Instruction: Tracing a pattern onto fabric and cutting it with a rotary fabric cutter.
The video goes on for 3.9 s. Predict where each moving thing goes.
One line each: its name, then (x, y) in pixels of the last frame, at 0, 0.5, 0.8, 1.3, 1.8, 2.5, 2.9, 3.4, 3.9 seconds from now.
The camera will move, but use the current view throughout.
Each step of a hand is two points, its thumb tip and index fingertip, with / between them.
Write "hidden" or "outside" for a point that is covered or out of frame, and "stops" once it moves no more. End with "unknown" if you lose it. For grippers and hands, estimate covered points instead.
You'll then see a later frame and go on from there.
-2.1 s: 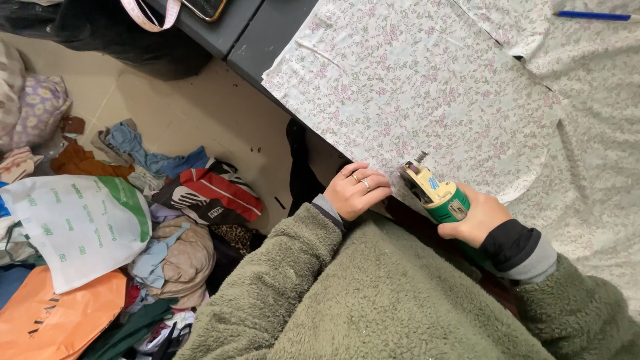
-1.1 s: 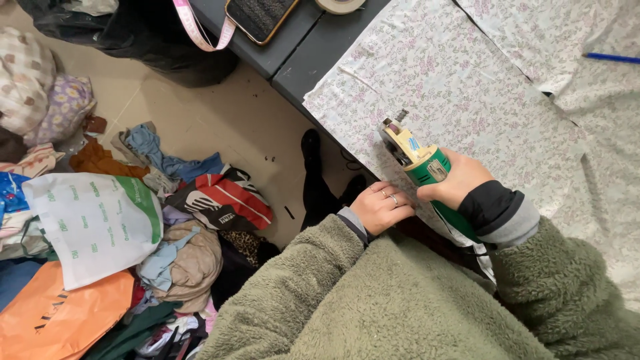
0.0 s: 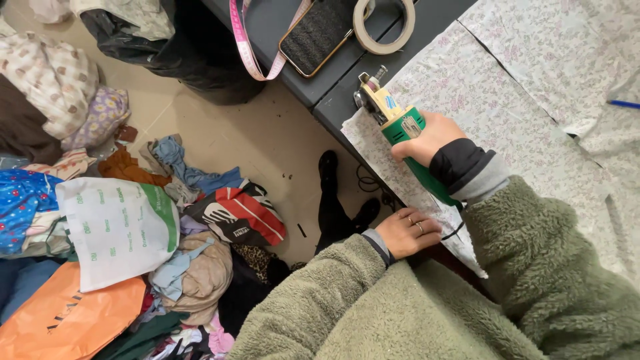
green and cream rotary fabric cutter: (402, 126) (529, 209) (548, 220) (615, 292) (619, 292) (619, 309) hidden hidden hidden
narrow floral fabric scrap: (395, 178) (321, 133) (139, 1) hidden hidden hidden hidden hidden hidden
cut floral fabric piece: (495, 145) (495, 145) (495, 145) (495, 145) (525, 177) (512, 184) (475, 179) (468, 196) (453, 196)
left hand: (426, 236)/(438, 231) (284, 152)/(282, 147) (125, 5)/outside (385, 96)/(380, 73) (450, 118)/(439, 101) (468, 212)/(453, 204) (373, 91)/(367, 80) outside outside
right hand: (400, 154)/(407, 134) (506, 228)/(507, 201) (525, 237)/(524, 227) (570, 291)/(610, 317) (573, 283)/(610, 294) (539, 210)/(548, 215) (526, 180)/(520, 192) (481, 208)/(485, 224) (460, 206)/(463, 222)

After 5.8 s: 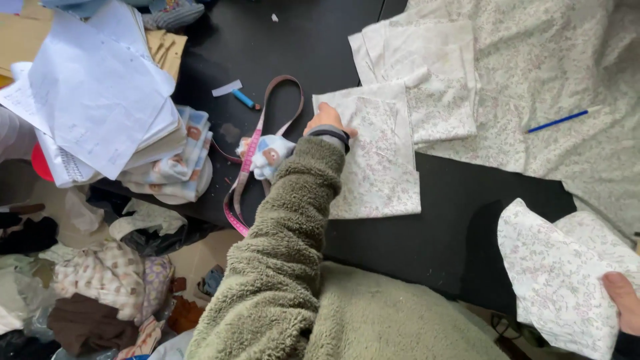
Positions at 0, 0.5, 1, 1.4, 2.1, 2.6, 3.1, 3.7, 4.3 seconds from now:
cut floral fabric piece: hidden (587, 278) (557, 246) (554, 239) (366, 170) hidden hidden hidden hidden
folded floral fabric bundle: (372, 152) (371, 157) (366, 154) (365, 160) (373, 197) (359, 149) (367, 138) outside outside
left hand: (356, 134)/(326, 115) (348, 137)/(324, 119) (336, 132)/(318, 127) (349, 140)/(322, 126) (384, 277)/(400, 261) (370, 218)/(375, 190) (337, 146)/(347, 124) outside (406, 133)/(423, 97)

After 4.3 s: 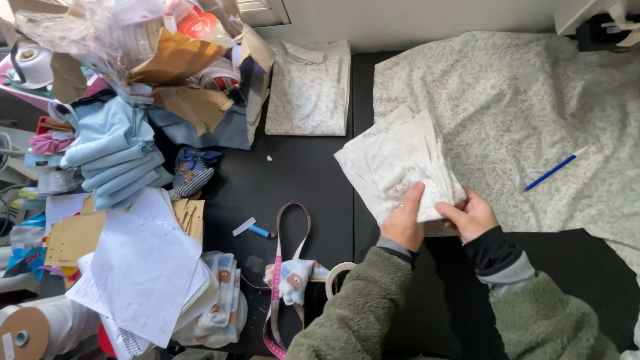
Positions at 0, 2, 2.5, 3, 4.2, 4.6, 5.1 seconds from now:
right hand: (445, 205)/(449, 188) outside outside outside outside outside outside

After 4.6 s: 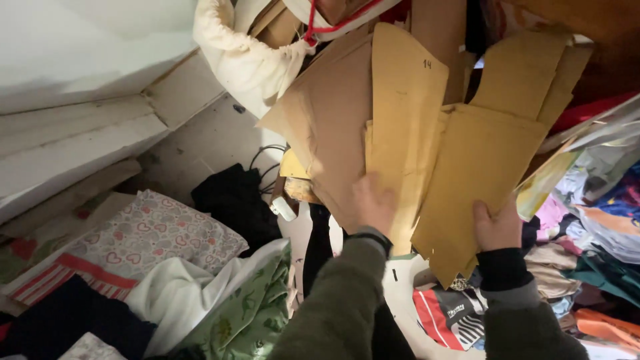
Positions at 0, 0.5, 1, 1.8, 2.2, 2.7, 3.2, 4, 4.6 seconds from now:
bunch of yellow cardboard pattern pieces: (485, 160) (491, 147) (486, 151) (500, 146) (497, 145) (467, 131) (479, 147) (455, 145) (441, 147)
long brown cardboard pattern piece: (440, 35) (440, 35) (432, 98) (463, 104) (440, 115) (420, 114) (422, 65) stops
left hand: (396, 194)/(385, 179) (447, 211)/(442, 202) (420, 176)/(410, 159) (443, 169)/(427, 153) (389, 180)/(380, 169) (444, 216)/(416, 169) (357, 184)/(353, 183) (441, 216)/(428, 190) (406, 199)/(411, 198)
right hand: (477, 199)/(493, 180) (470, 202)/(484, 183) (475, 197)/(487, 189) (484, 203)/(496, 189) (482, 204)/(495, 184) (454, 184)/(452, 168) (473, 201)/(476, 192) (456, 193)/(453, 172) (440, 193)/(441, 175)

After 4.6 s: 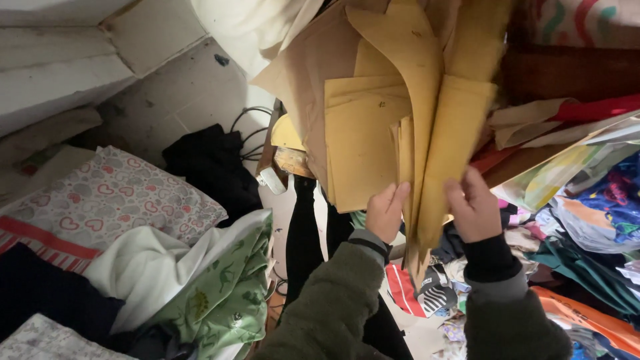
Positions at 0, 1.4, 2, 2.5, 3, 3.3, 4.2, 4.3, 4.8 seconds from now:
bunch of yellow cardboard pattern pieces: (450, 135) (476, 132) (466, 149) (466, 146) (473, 141) (453, 153) (449, 121) (444, 120) (458, 137)
left hand: (406, 187)/(410, 186) (397, 200)/(392, 195) (358, 182)/(346, 171) (381, 180)/(356, 164) (413, 200)/(407, 196) (344, 175)/(322, 155) (406, 215)/(389, 154) (401, 213)/(388, 154) (340, 214)/(327, 170)
right hand: (445, 185)/(447, 165) (479, 191)/(476, 174) (474, 190)/(478, 185) (476, 192)/(480, 185) (476, 191)/(481, 179) (464, 198)/(463, 204) (446, 191)/(468, 158) (444, 190)/(467, 157) (457, 193)/(500, 157)

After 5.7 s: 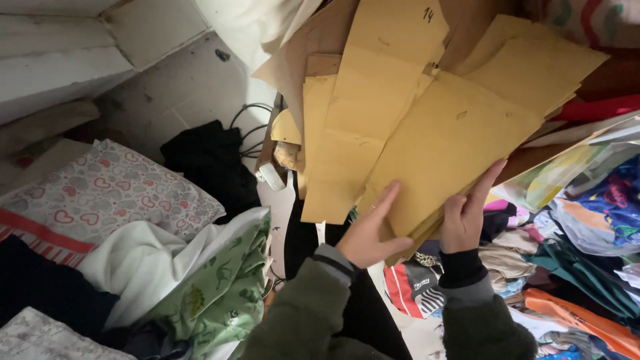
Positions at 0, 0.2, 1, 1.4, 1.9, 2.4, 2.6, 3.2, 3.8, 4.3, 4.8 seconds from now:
bunch of yellow cardboard pattern pieces: (460, 135) (455, 138) (446, 151) (447, 151) (454, 142) (452, 137) (453, 134) (450, 129) (410, 109) (387, 96) (384, 101)
left hand: (409, 242)/(395, 181) (367, 215)/(369, 187) (312, 184)/(329, 175) (413, 232)/(405, 185) (384, 244)/(382, 194) (321, 197)/(311, 174) (340, 202)/(335, 183) (361, 213)/(359, 185) (351, 184)/(341, 158) (332, 172)/(320, 144) (335, 130)/(303, 117)
right hand: (456, 194)/(503, 160) (453, 189)/(500, 159) (449, 188)/(508, 158) (460, 186)/(505, 159) (452, 188)/(493, 161) (447, 191)/(501, 164) (449, 188)/(508, 168) (451, 183)/(493, 154) (413, 179)/(449, 142) (404, 183)/(409, 162) (444, 132)/(486, 131)

